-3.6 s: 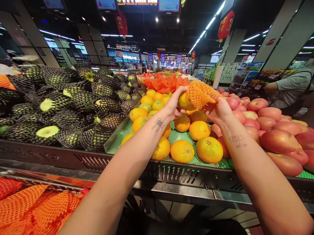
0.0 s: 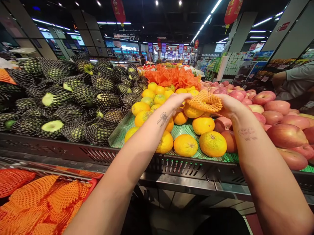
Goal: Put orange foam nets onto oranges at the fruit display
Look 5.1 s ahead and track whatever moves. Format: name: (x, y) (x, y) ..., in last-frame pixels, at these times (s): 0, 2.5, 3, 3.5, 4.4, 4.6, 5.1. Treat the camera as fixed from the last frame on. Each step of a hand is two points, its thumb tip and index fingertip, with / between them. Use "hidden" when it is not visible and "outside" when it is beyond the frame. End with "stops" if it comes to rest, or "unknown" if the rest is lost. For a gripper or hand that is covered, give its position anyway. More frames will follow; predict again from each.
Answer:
yellow-green orange: (193, 109) (195, 93) (193, 102) (201, 96) (202, 91) (208, 88) (204, 92)
orange foam net: (205, 102) (195, 92) (194, 102) (201, 96) (198, 91) (209, 86) (204, 93)
left hand: (193, 97)/(190, 97) (183, 79)/(192, 86) (191, 84)/(188, 98) (197, 86)/(191, 95) (187, 79)/(184, 86) (198, 79)/(192, 85) (190, 98)/(190, 86)
right hand: (205, 98)/(205, 96) (207, 83)/(196, 87) (191, 106)/(193, 94) (196, 98)/(201, 86) (204, 86)/(199, 84) (216, 79)/(208, 81) (211, 81)/(203, 84)

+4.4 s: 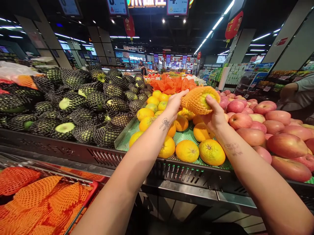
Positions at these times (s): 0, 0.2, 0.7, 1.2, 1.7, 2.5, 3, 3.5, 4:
yellow-green orange: (203, 101) (209, 98) (205, 101) (198, 98) (197, 101) (203, 104) (198, 106) (183, 124) (184, 123)
orange foam net: (199, 101) (209, 96) (205, 101) (198, 98) (198, 102) (204, 104) (199, 105) (183, 125) (184, 125)
round orange: (182, 123) (182, 123) (182, 123) (182, 123) (182, 123) (182, 123) (174, 95) (180, 89) (184, 92)
left hand: (189, 89)/(187, 95) (200, 90)/(194, 94) (192, 106)/(192, 95) (202, 111)/(194, 91) (203, 114)/(194, 96) (184, 133)/(183, 118) (183, 102)/(171, 91) (186, 98)/(175, 82) (187, 103)/(182, 84)
right hand: (204, 96)/(201, 94) (216, 90)/(209, 91) (211, 91)/(205, 93) (210, 93)/(198, 96) unknown

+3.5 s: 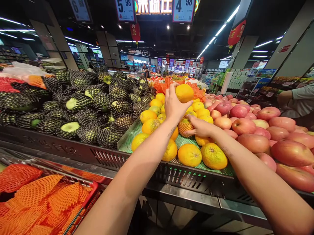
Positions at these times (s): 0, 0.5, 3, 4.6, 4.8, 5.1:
round orange: (184, 93) (188, 96) (203, 116) (217, 108) (216, 108) (211, 111)
orange foam net: hidden hidden hidden (214, 102) (214, 103) (209, 107)
pale orange foam net: hidden hidden (0, 185) (185, 92) (167, 95) (166, 104)
left hand: (189, 101)/(179, 86) (190, 106)/(186, 88) (0, 179)/outside (178, 91)/(179, 93) (180, 93)/(168, 94) (208, 99)/(203, 103)
right hand: (184, 132)/(183, 118) (194, 113)/(201, 99) (192, 118)/(203, 107) (213, 101)/(219, 103) (213, 101)/(221, 105) (209, 103)/(218, 102)

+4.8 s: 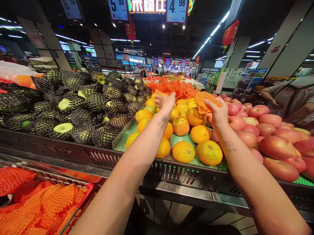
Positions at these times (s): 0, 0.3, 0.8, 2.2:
round orange: (208, 107) (203, 110) (201, 111) (196, 112)
orange foam net: (206, 102) (201, 105) (200, 108) (196, 110)
pale orange foam net: (161, 95) (160, 103) stops
left hand: (174, 92)/(163, 94) (200, 98)/(195, 102) (196, 96)/(189, 98) (192, 103)/(189, 110)
right hand: (205, 100)/(213, 104) (201, 102)/(210, 101) (210, 99)/(202, 100) (201, 109)/(206, 111)

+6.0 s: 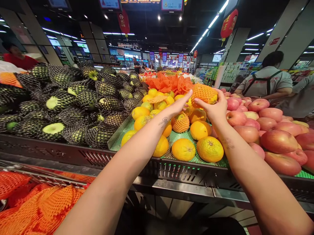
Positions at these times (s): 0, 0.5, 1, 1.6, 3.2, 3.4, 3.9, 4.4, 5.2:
round orange: (205, 95) (221, 91) (213, 104) (213, 124) hidden (199, 131) stops
orange foam net: (204, 95) (220, 91) (212, 103) (213, 124) hidden (200, 132) stops
pale orange foam net: (158, 99) (158, 99) (158, 99) (158, 99) (158, 99) (158, 99) (158, 99) (158, 97) (203, 81)
round orange: (200, 130) (201, 131) (199, 126) (193, 114) (190, 106) (190, 105) (194, 104) (193, 109) (195, 110)
left hand: (194, 93)/(193, 102) (205, 137)/(204, 125) (203, 126)/(199, 120) (197, 110)/(188, 110) (194, 113)/(190, 99) (194, 112)/(188, 100) (186, 90)/(180, 99) (176, 99)/(168, 101) (191, 92)/(191, 88)
right hand: (195, 100)/(208, 90) (222, 83)/(224, 86) (210, 96)/(209, 97) (211, 128)/(204, 117) unknown

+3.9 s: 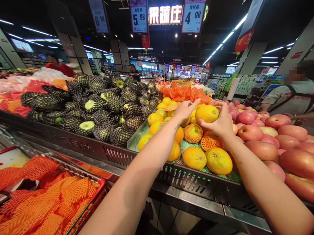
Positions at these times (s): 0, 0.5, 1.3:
pale orange foam net: (171, 107) (173, 106) (218, 95)
left hand: (200, 101)/(194, 109) (189, 109)/(182, 110) (206, 104)/(206, 101)
right hand: (200, 119)/(211, 103) (200, 122)/(207, 111) (209, 110)/(210, 106)

